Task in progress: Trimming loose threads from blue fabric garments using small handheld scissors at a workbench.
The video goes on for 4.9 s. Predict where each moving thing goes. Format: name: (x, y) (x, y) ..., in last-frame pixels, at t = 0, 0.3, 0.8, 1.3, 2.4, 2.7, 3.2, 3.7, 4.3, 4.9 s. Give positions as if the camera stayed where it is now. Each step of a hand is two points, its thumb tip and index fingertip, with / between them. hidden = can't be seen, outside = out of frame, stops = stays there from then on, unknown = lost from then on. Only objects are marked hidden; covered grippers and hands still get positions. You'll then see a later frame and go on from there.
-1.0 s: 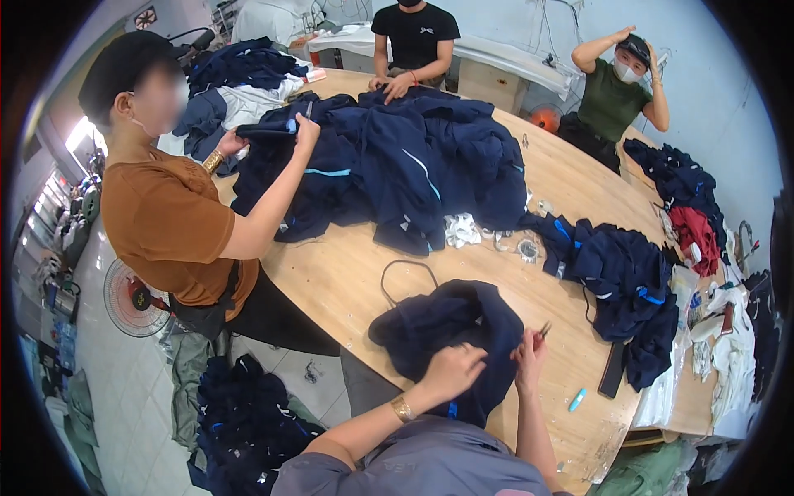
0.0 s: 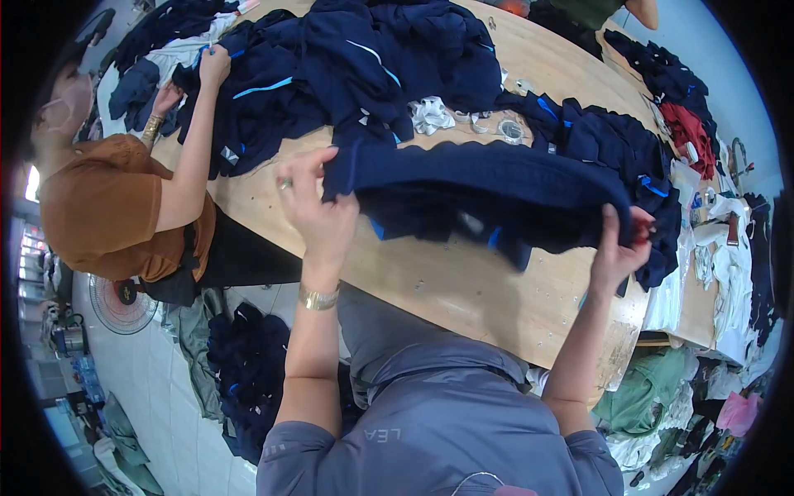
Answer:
navy blue shorts with drawstring: (478, 192) (447, 224) (455, 233) (463, 227) outside (355, 10) stops
small red thread snips: (646, 231) (542, 300) (567, 249) (561, 240) (568, 278) (536, 280) (533, 280) (530, 276) (563, 271) (645, 200)
left hand: (335, 177)/(335, 150) (364, 287)/(364, 268) (352, 256)/(352, 266) (371, 258)/(362, 248) unknown
right hand: (607, 205)/(621, 211) (532, 310)/(543, 307) (546, 246)/(553, 248) (545, 242)/(548, 230) (551, 273)/(549, 271) (527, 278)/(523, 277) (527, 274)/(526, 276) (523, 277)/(525, 280) (552, 265)/(557, 275) (641, 190)/(643, 207)

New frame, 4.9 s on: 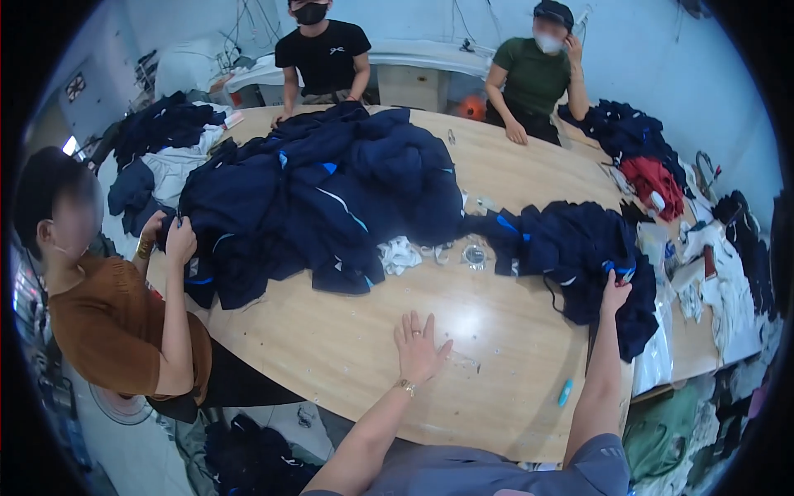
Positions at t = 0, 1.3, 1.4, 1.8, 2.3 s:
navy blue shorts with drawstring: (589, 250) (611, 329) (562, 335) (392, 375) (366, 391)
small red thread snips: (618, 277) hidden hidden hidden (452, 348)
left hand: (450, 341)/(429, 314) (486, 332)/(458, 285) (455, 335)/(454, 314) (403, 372)/(378, 330) (399, 366)/(404, 362)

